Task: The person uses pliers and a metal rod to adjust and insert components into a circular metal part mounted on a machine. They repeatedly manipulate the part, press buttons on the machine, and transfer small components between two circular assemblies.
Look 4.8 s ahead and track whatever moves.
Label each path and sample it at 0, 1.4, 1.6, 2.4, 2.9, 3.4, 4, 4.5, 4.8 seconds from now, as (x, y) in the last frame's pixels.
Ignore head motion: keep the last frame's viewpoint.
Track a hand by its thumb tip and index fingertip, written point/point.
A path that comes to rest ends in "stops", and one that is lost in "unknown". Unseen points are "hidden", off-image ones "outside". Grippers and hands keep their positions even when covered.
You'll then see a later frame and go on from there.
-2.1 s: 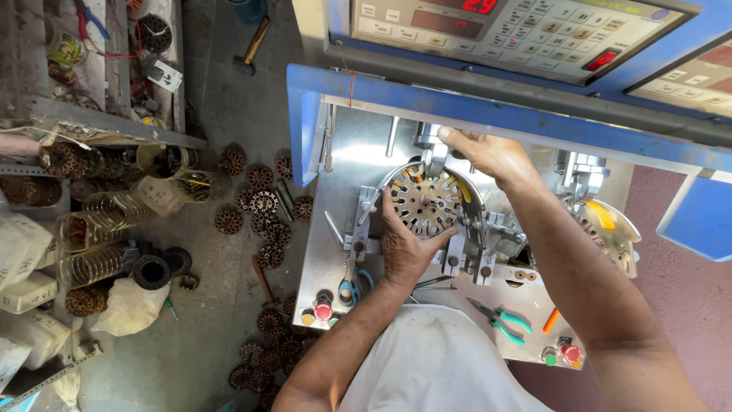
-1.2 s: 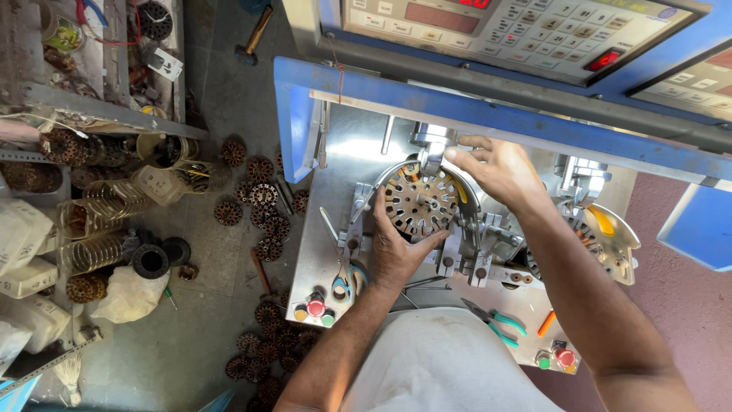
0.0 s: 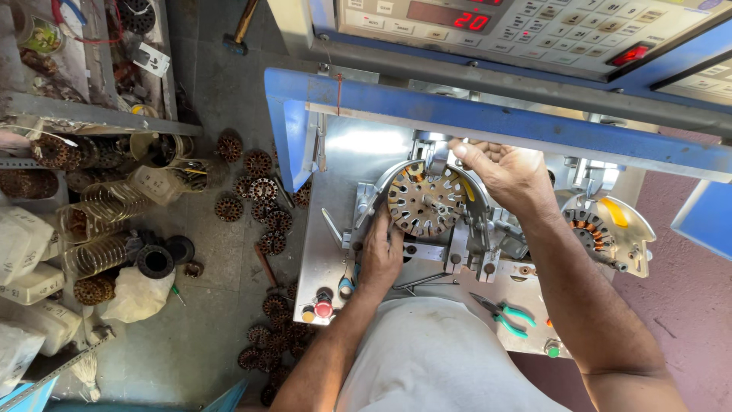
round slotted brass-colored stator core: (424, 200) (423, 207) (425, 210) (419, 195) (419, 202) (416, 215) stops
left hand: (398, 225)/(391, 200) (407, 216)/(398, 198) (410, 221)/(401, 203) (380, 193)/(400, 167) (401, 201)/(402, 188) (381, 242)/(382, 226) (329, 316)/(307, 303) (300, 323)/(278, 301) (305, 318)/(279, 297)
right hand: (457, 150)/(458, 146) (459, 162)/(462, 152) (454, 180)/(453, 158) (450, 186)/(442, 163) (461, 196)/(459, 171) (492, 258)/(491, 241) (452, 330)/(448, 320) (451, 339)/(448, 330) (455, 339)/(452, 327)

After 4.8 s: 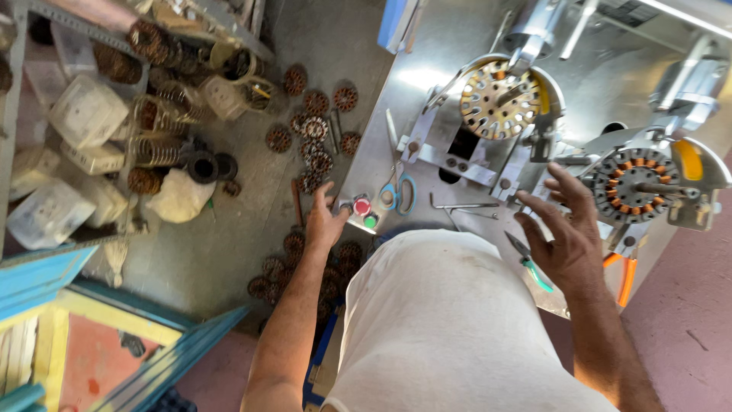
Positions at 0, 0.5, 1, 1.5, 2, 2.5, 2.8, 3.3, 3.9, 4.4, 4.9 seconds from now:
round slotted brass-colored stator core: (500, 101) (500, 101) (500, 101) (500, 101) (501, 108) (497, 110) (491, 123) (489, 125) stops
left hand: (345, 210)/(327, 184) (356, 177)/(344, 151) (423, 148)/(423, 120) (438, 150)/(436, 133) (467, 78)/(485, 78) (468, 82)/(484, 81) (458, 98)/(470, 97) (449, 109)/(461, 109) (441, 124)/(442, 127) (466, 125)/(466, 122) (457, 130)/(456, 127)
right hand: (513, 217)/(517, 195) (527, 200)/(532, 175) (515, 186)/(517, 166) (515, 170)/(522, 152) (508, 172)/(511, 152) (506, 171)/(510, 153) (508, 170)/(508, 152) (507, 177)/(509, 161) (518, 190)/(520, 173) (559, 113)/(571, 93) (539, 77)/(546, 77)

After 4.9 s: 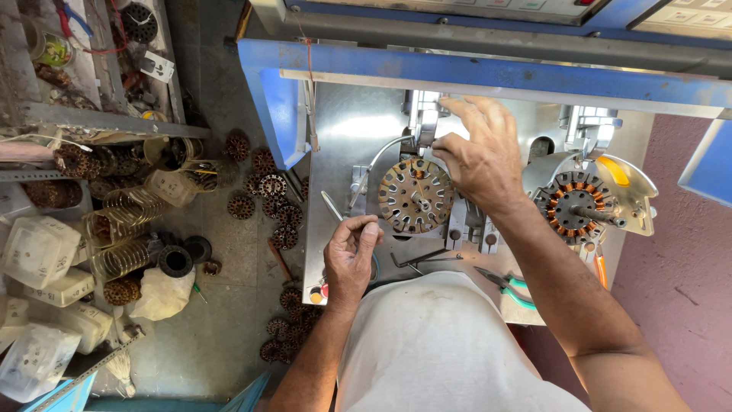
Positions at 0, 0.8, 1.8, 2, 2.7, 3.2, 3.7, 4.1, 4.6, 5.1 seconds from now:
thin silver metal rod: (439, 259) (439, 259) (439, 259) (439, 259) (435, 238) (441, 220) (436, 219) (446, 222) (444, 220) (444, 217)
left hand: (374, 228)/(375, 220) (371, 240)/(373, 231) (404, 286)/(403, 271) (399, 291)/(398, 277) (408, 214)/(396, 199) (410, 212)/(401, 201) (408, 216)/(403, 198) (413, 213)/(407, 205) (417, 207)/(410, 205) (421, 208)/(409, 202)
right hand: (431, 155)/(437, 152) (436, 205)/(440, 200) (453, 309)/(453, 299) (432, 304)/(437, 296) (449, 266)/(441, 249) (449, 238)/(444, 224) (449, 244)/(441, 232) (452, 244)/(446, 228) (456, 245)/(449, 229) (451, 237)/(447, 221)

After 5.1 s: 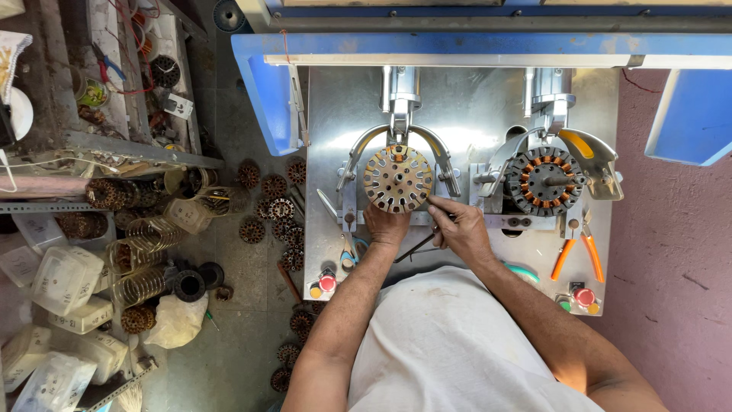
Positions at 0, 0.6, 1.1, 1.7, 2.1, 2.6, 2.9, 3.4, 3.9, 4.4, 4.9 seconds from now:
thin silver metal rod: (429, 201) (430, 205) (422, 206) (417, 209) (416, 212) (417, 210) (419, 212) (420, 207) (424, 201) (421, 202) (417, 211)
left hand: (406, 194)/(396, 190) (401, 191)/(389, 178) (395, 194)/(402, 193) (395, 198)/(401, 196) (395, 197)/(400, 196) (394, 194)/(401, 197) (394, 194)/(402, 196) (393, 195)/(400, 195) (397, 187)/(405, 186) (395, 188)/(401, 185) (390, 188)/(399, 188)
right hand: (432, 210)/(428, 198) (434, 214)/(430, 210) (420, 210)/(417, 204) (414, 214)/(412, 206) (415, 214)/(412, 206) (416, 215)/(412, 208) (419, 215)/(412, 210) (419, 213)/(413, 205) (422, 209)/(417, 201) (421, 212)/(420, 214) (424, 232)/(428, 229)

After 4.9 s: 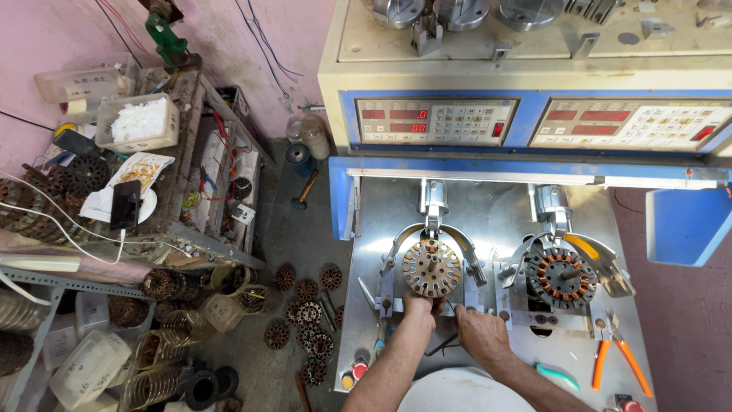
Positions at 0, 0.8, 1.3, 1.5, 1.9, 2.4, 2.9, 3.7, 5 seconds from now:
orange-handled pliers: (616, 354) (616, 354) (616, 354) (610, 351) (611, 357) (624, 349) (576, 365) (476, 301) (464, 283)
thin silver metal rod: (452, 306) (465, 346) stops
left hand: (426, 282)/(435, 283) (411, 250)/(417, 252) (411, 253)/(418, 253) (411, 252)/(421, 256) (419, 283)/(436, 284) (420, 279)/(436, 282) (421, 278)/(431, 277) (421, 276)/(433, 274) (419, 272)/(432, 271)
right hand: (460, 321)/(463, 319) (485, 377)/(483, 368) (552, 354)/(567, 361) (573, 363)/(608, 365) (591, 367)/(612, 369) (622, 377)/(635, 375) (578, 378)/(559, 364) (483, 303)/(469, 316) (469, 298)/(466, 314)

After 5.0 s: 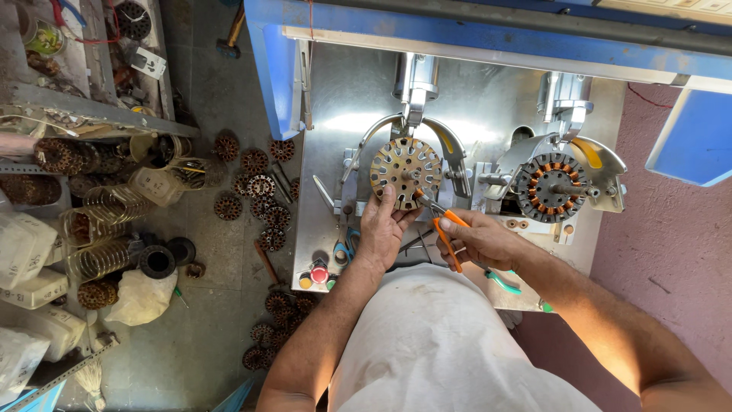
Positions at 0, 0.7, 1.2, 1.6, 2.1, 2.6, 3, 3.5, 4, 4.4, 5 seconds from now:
orange-handled pliers: (445, 223) (442, 218) (467, 257) (458, 274) (500, 310) stops
left hand: (385, 188)/(401, 182) (383, 185)/(399, 179) (397, 202)/(402, 186) (420, 214)/(420, 204) (418, 203)/(414, 198) (394, 241)/(387, 233) (394, 219)/(388, 210) (418, 146)/(420, 131) (427, 225)/(429, 207) (399, 219)/(406, 211) (388, 212)/(397, 206)
right hand: (443, 219)/(435, 234) (440, 215)/(426, 231) (452, 266)/(454, 248) (455, 275)/(462, 244) (446, 270)/(445, 234) (424, 209)/(424, 187) (428, 206)/(428, 186) (423, 207)/(424, 184) (419, 207)/(421, 177) (414, 208)/(417, 182) (408, 215)/(421, 190)

